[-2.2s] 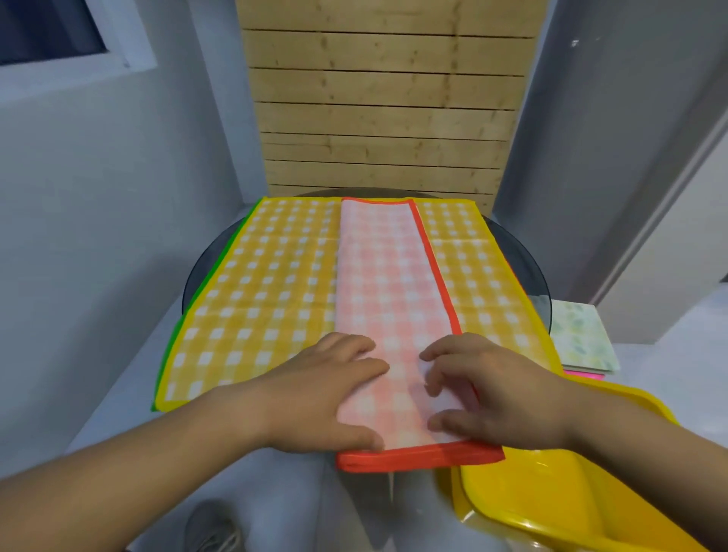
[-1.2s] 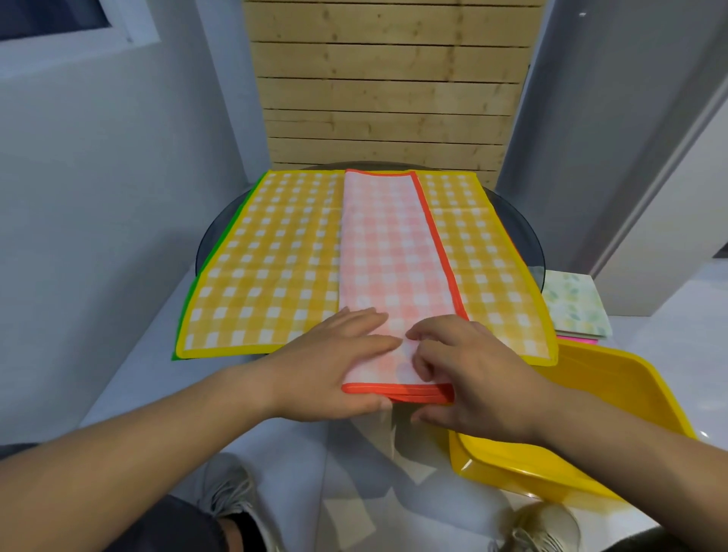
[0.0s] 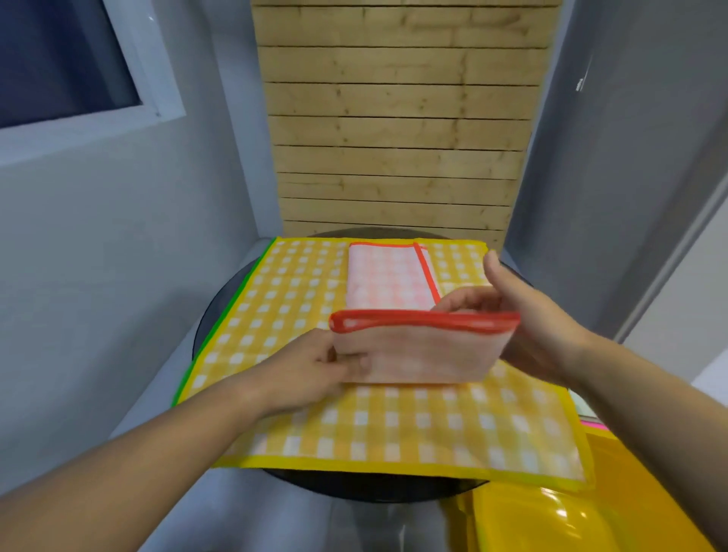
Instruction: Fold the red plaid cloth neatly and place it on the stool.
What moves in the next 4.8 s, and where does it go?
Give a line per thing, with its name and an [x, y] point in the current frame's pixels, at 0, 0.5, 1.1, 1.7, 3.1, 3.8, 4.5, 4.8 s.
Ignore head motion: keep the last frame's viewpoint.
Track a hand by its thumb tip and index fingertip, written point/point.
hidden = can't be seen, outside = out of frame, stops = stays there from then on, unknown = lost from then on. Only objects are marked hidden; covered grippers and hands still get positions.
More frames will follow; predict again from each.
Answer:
red plaid cloth: [407, 319] [399, 314] [397, 309] [392, 310] [394, 312] [391, 304] [400, 296] [398, 311]
left hand: [367, 357]/[388, 344] [369, 328]/[372, 325] [364, 354]/[355, 348] [394, 361]/[359, 353] [388, 392]/[383, 335] [381, 382]/[373, 322] [362, 312]/[354, 325] [363, 316]/[352, 306]
right hand: [478, 254]/[424, 306] [443, 333]/[443, 321] [436, 338]/[440, 328] [400, 369]/[429, 344] [426, 390]/[433, 368] [450, 336]/[443, 346] [440, 306]/[444, 302] [438, 319]/[446, 327]

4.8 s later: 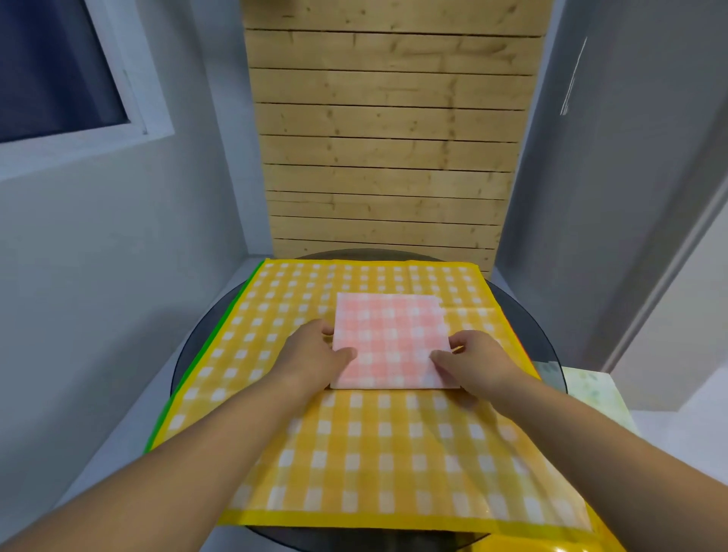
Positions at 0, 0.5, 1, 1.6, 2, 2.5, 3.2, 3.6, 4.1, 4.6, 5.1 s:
red plaid cloth: [391, 340] [394, 348] [398, 351] [399, 358] [396, 354] [398, 359] [402, 363] [400, 361] [400, 359] [443, 339] [667, 367]
left hand: [355, 346]/[343, 334] [349, 342]/[350, 347] [351, 351]/[339, 355] [356, 352]/[344, 357] [393, 378]/[392, 345] [383, 389]/[371, 344] [393, 343]/[382, 312] [382, 324]/[347, 297] [367, 351]/[350, 347] [411, 366]/[393, 318] [623, 384]/[613, 340]
right hand: [433, 349]/[441, 358] [429, 354]/[447, 352] [431, 359]/[451, 355] [432, 371]/[456, 345] [406, 367]/[401, 333] [433, 387]/[435, 348] [410, 340]/[409, 311] [421, 328]/[443, 310] [445, 351]/[457, 347] [495, 346]/[491, 326] outside

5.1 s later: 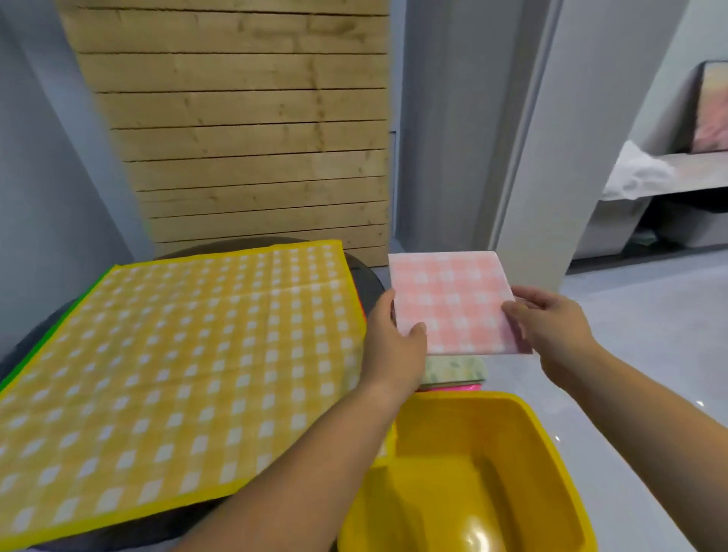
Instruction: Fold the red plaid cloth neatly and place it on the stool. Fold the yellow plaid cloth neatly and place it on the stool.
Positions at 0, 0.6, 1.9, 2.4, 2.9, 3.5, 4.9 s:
red plaid cloth: [453, 302] [455, 340] [447, 340] [416, 331] stops
yellow plaid cloth with yellow trim: [210, 353] [210, 353] [210, 353] [210, 353] [210, 353] [241, 339] [263, 324]
left hand: [417, 323]/[408, 288] [442, 350]/[421, 332] [455, 354]/[428, 333] [317, 357]/[315, 336] [137, 536]/[149, 475] [129, 514]/[135, 460] [184, 292]/[171, 295]
right hand: [506, 303]/[506, 290] [491, 337]/[489, 332] [488, 331]/[489, 327] [372, 324]/[368, 322] [206, 505]/[218, 456] [205, 493]/[218, 477] [243, 278]/[253, 285]

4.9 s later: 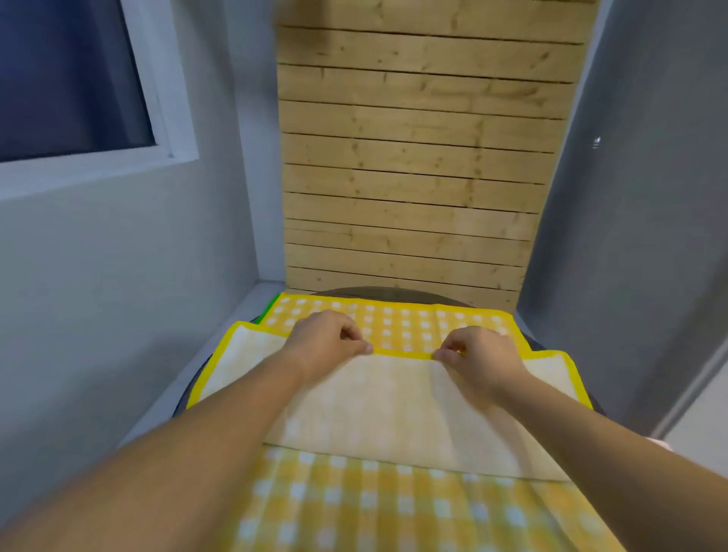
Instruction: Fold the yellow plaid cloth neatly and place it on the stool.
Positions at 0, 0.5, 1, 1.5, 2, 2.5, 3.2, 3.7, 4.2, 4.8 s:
yellow plaid cloth with yellow trim: [392, 381] [393, 386] [394, 375] [394, 370] [393, 365] [393, 365] [380, 363] [390, 369] [392, 381] [397, 425]
left hand: [372, 349]/[358, 349] [370, 355]/[357, 356] [369, 355]/[359, 357] [399, 417]/[394, 386] [303, 419]/[304, 380] [380, 413]/[389, 378] [407, 430]/[398, 387] [357, 459]/[355, 443] [366, 472]/[363, 479] [378, 490]/[380, 434]
right hand: [435, 349]/[443, 358] [428, 360]/[443, 368] [408, 430]/[416, 403] [414, 442]/[415, 397] [408, 439]/[414, 397] [408, 437]/[414, 396] [491, 436]/[498, 397] [433, 463]/[434, 459] [454, 478]/[452, 485] [462, 542]/[439, 479]

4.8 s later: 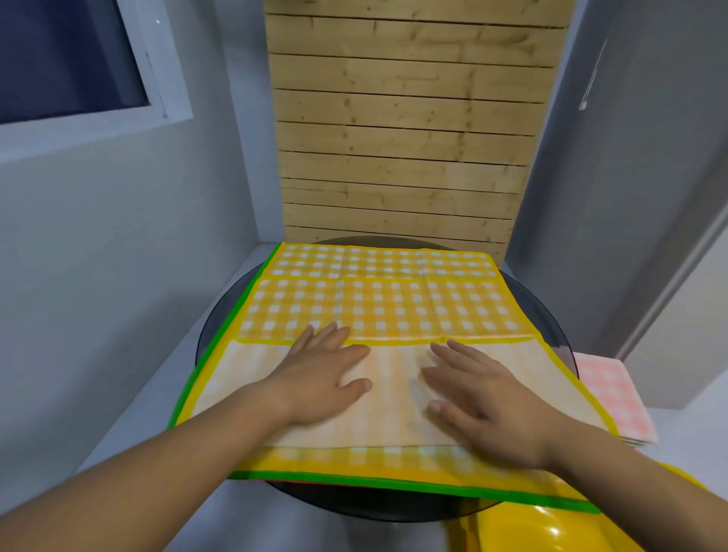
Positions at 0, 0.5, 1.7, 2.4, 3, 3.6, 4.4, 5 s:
yellow plaid cloth with yellow trim: [389, 351] [379, 347] [408, 351] [401, 384] [397, 384] [397, 382] [392, 387] [400, 385]
left hand: [369, 377]/[371, 343] [369, 370]/[372, 336] [379, 349]/[386, 323] [387, 441]/[403, 388] [384, 438]/[395, 382] [385, 383]/[382, 342] [299, 342]/[260, 320] [392, 370]/[379, 330]
right hand: [430, 400]/[416, 367] [415, 293]/[415, 291] [418, 257]/[425, 265] [419, 430]/[422, 431] [417, 428]/[415, 425] [411, 370]/[399, 333] [411, 369]/[396, 335] [440, 365]/[441, 329]

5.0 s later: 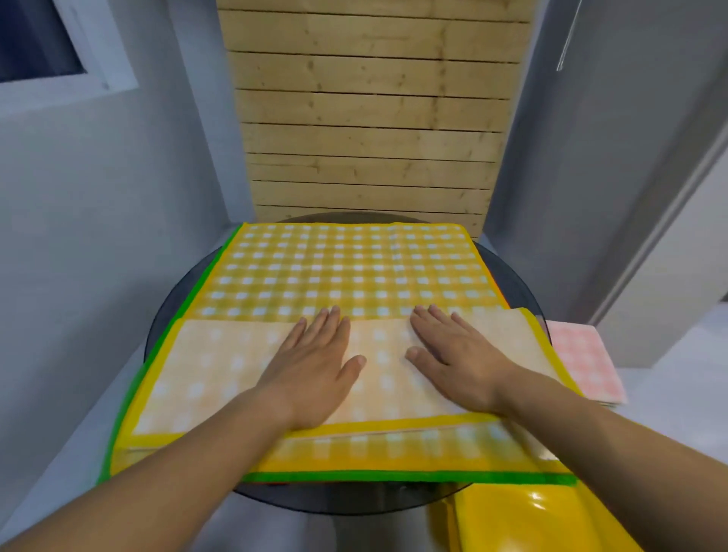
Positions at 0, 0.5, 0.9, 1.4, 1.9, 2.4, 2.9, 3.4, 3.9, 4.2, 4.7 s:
yellow plaid cloth with yellow trim: [370, 369] [369, 366] [362, 373] [339, 349] [364, 341] [358, 354] [357, 358] [349, 325] [359, 294] [354, 293] [362, 314]
left hand: [360, 353]/[347, 312] [362, 354]/[350, 313] [338, 344]/[330, 337] [323, 305]/[300, 313] [343, 341]/[320, 302] [364, 496]/[367, 396] [360, 496]/[365, 397] [263, 303]/[337, 348] [317, 338]/[310, 343] [315, 317]/[305, 328] [338, 352]/[328, 338]
right hand: [410, 345]/[412, 307] [465, 336]/[465, 304] [396, 353]/[389, 321] [390, 362]/[382, 344] [402, 368]/[393, 369] [398, 509]/[396, 454] [398, 529]/[404, 482] [399, 403]/[392, 399] [384, 225]/[394, 239] [390, 308]/[408, 276] [398, 360]/[402, 346]

